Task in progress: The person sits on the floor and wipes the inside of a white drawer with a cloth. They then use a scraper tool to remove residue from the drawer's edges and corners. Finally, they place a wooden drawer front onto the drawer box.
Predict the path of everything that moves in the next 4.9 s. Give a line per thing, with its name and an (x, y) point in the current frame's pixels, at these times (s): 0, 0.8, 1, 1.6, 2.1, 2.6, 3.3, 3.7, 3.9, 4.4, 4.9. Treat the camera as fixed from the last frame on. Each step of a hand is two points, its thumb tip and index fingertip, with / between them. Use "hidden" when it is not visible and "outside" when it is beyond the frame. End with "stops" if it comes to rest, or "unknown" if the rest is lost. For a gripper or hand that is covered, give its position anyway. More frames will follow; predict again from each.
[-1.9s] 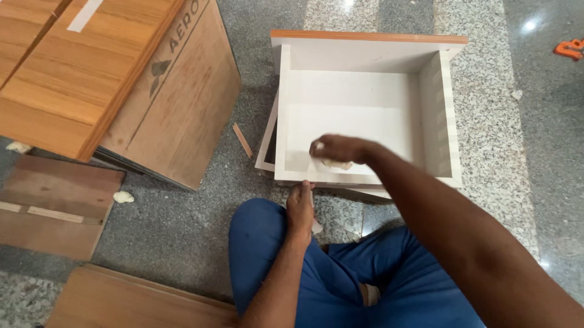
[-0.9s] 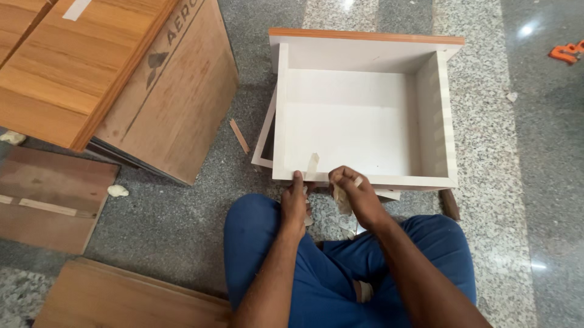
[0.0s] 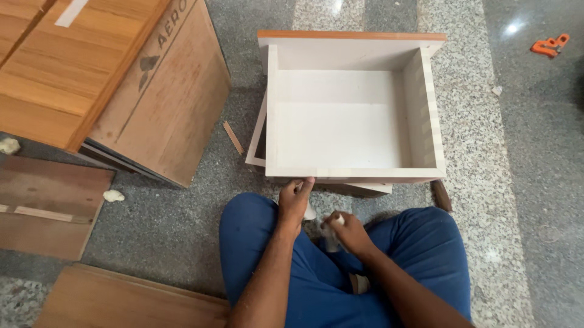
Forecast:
large yellowish wad of masking tape: (331, 237) (338, 227) (339, 229) (339, 232) (337, 229) (329, 210) (332, 221) (345, 241) (341, 241) (343, 234) (346, 228)
left hand: (309, 180)/(310, 184) (329, 154)/(319, 168) (341, 153)/(320, 174) (321, 171)/(307, 172) (316, 158)/(312, 166) (315, 159)/(314, 162) (325, 174)/(321, 176) (351, 158)/(333, 168) (349, 156)/(334, 167) (338, 169)/(331, 167) (335, 170)/(331, 172)
right hand: (328, 219)/(325, 224) (334, 198)/(332, 206) (335, 203)/(331, 207) (334, 205)/(326, 212) (333, 202)/(321, 203) (331, 179)/(316, 185) (327, 198)/(321, 199) (340, 221)/(330, 207) (339, 220)/(327, 212) (337, 208)/(333, 201) (340, 200)/(343, 209)

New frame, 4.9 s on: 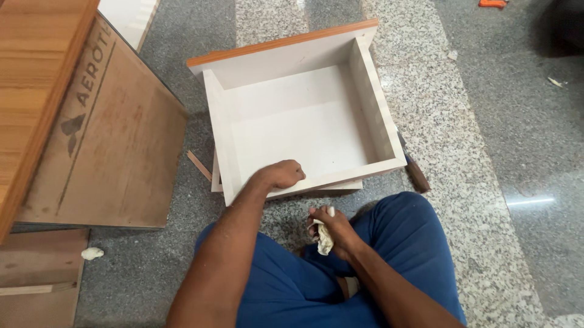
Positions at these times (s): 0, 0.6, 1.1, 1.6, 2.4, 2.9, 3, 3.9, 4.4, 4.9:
white drawer with wood-grain front: (297, 111) (297, 111) (297, 111) (297, 111) (297, 111) (297, 111) (297, 111) (298, 117) (281, 124) (282, 123)
large yellowish wad of masking tape: (323, 237) (319, 216) (324, 218) (325, 227) (325, 242) (321, 234) (320, 234) (341, 246) (386, 189) (379, 201)
left hand: (303, 177)/(302, 178) (306, 164)/(307, 174) (298, 171)/(300, 171) (307, 162)/(295, 177) (292, 175)/(290, 179) (292, 168)/(295, 173) (296, 186)/(296, 188) (300, 194)/(291, 176) (258, 199)/(255, 187) (353, 167)/(342, 164)
right hand: (310, 210)/(316, 217) (326, 179)/(306, 193) (311, 189)/(308, 195) (326, 211)/(333, 212) (316, 224)/(306, 220) (317, 198)/(309, 213) (311, 202)/(302, 211) (333, 225)/(324, 220) (395, 164)/(381, 169) (388, 176)/(375, 186)

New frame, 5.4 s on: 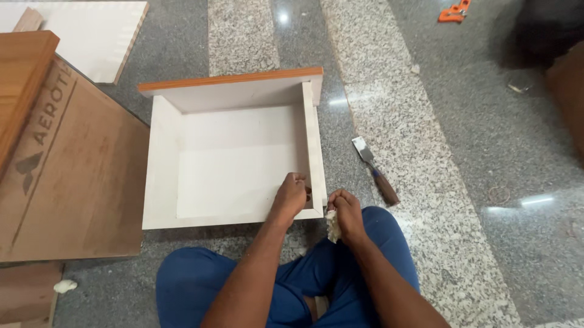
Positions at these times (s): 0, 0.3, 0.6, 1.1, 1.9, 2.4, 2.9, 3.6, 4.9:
large yellowish wad of masking tape: (333, 225) (333, 229) (334, 232) (336, 232) (346, 230) (345, 224) (341, 223) hidden (334, 204)
small bunch of white tape strips: hidden hidden hidden hidden (310, 196) (296, 188) (290, 192) hidden (291, 189)
left hand: (300, 183)/(304, 180) (302, 183)/(306, 180) (304, 190)/(305, 186) (309, 198)/(307, 193) (306, 194)/(303, 193) (296, 184)/(290, 188) (294, 187)/(289, 191) (312, 210)/(310, 189) (298, 176)/(290, 189)
right hand: (336, 202)/(331, 203) (328, 200)/(323, 198) (324, 203)/(319, 200) (325, 205)/(320, 200) (334, 201)/(333, 188) (333, 195)/(330, 196) (329, 193)/(328, 199) (307, 207)/(306, 206) (327, 178)/(325, 174)

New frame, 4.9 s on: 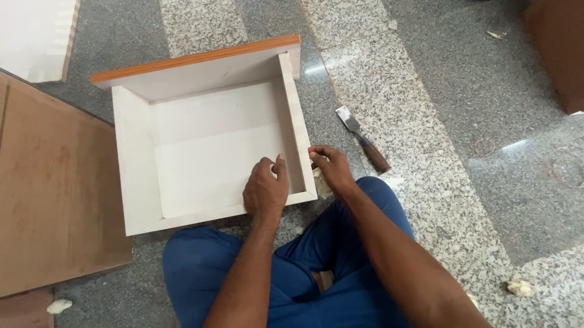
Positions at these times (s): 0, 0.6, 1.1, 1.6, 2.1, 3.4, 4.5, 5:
large yellowish wad of masking tape: (320, 182) (321, 183) (326, 181) (308, 191) (325, 173) (335, 158) (320, 147) (325, 143)
small bunch of white tape strips: (274, 173) (276, 172) (277, 171) (292, 167) (289, 167) (301, 149) (262, 159) (282, 131)
left hand: (280, 159)/(273, 173) (281, 159)/(275, 171) (283, 159)/(277, 171) (305, 170)/(294, 161) (283, 167)/(281, 168) (309, 155)/(291, 144) (266, 164)/(266, 157) (287, 131)/(285, 125)
right hand: (311, 156)/(308, 153) (311, 159)/(309, 156) (320, 155)/(317, 160) (296, 169)/(299, 166) (314, 144)/(308, 141) (319, 134)/(315, 142) (308, 125)/(306, 131) (277, 121)/(282, 120)

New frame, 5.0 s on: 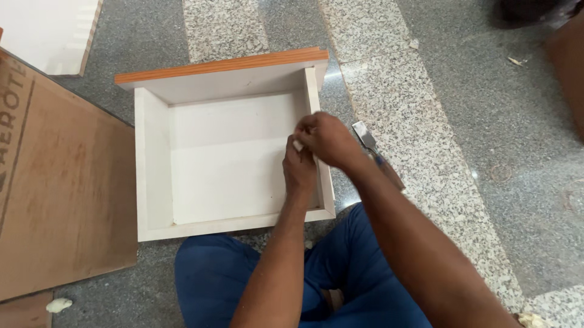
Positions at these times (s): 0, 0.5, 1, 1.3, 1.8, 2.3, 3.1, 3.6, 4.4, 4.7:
large yellowish wad of masking tape: (340, 159) (347, 155) (335, 163) (329, 148) (331, 146) (338, 143) (333, 135) (323, 114) hidden hidden
small bunch of white tape strips: (297, 145) (289, 146) (295, 163) (294, 173) (291, 175) (291, 172) (291, 130) (289, 148) (304, 81) (307, 78)
left hand: (304, 146)/(301, 139) (299, 138)/(301, 142) (289, 161)/(289, 159) (282, 164)/(294, 165) (290, 165)/(296, 164) (298, 162)/(300, 162) (291, 121)/(291, 127) (283, 145)/(282, 147) (318, 79)/(304, 74) (307, 85)/(304, 71)
right hand: (296, 137)/(300, 136) (342, 120)/(338, 125) (325, 133)/(320, 130) (323, 119)/(317, 117) (319, 118)/(314, 118) (333, 114)/(326, 121) (325, 101)/(320, 102) (319, 85)/(314, 89) (306, 68)/(314, 72) (323, 106)/(330, 105)

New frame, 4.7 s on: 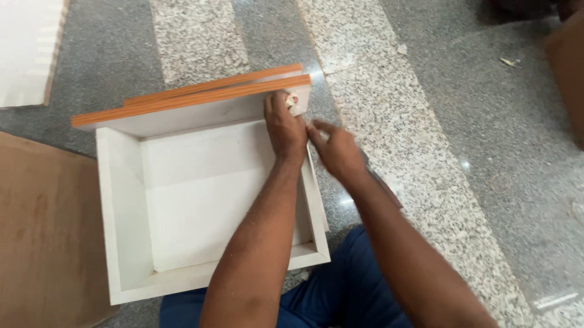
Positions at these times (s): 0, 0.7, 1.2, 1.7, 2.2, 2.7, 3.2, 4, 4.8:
large yellowish wad of masking tape: hidden hidden (315, 133) (318, 131) (327, 140) (331, 187) (333, 192) (340, 191) (335, 191)
small bunch of white tape strips: (291, 100) (293, 106) (298, 111) (302, 110) (297, 109) (275, 124) (284, 118) (292, 110) (284, 113)
left hand: (292, 108)/(287, 93) (294, 106)/(288, 98) (300, 111)/(297, 104) (311, 117)/(297, 98) (300, 119)/(294, 104) (284, 116)/(289, 111) (291, 110)/(295, 107) (298, 104)/(299, 105) (293, 103)/(296, 110)
right hand: (311, 131)/(318, 127) (304, 152)/(306, 143) (310, 95)/(301, 109) (316, 100)/(312, 106) (345, 114)/(337, 125) (310, 154)/(318, 136) (304, 163)/(312, 142) (313, 160)/(320, 144) (309, 159)/(316, 139)

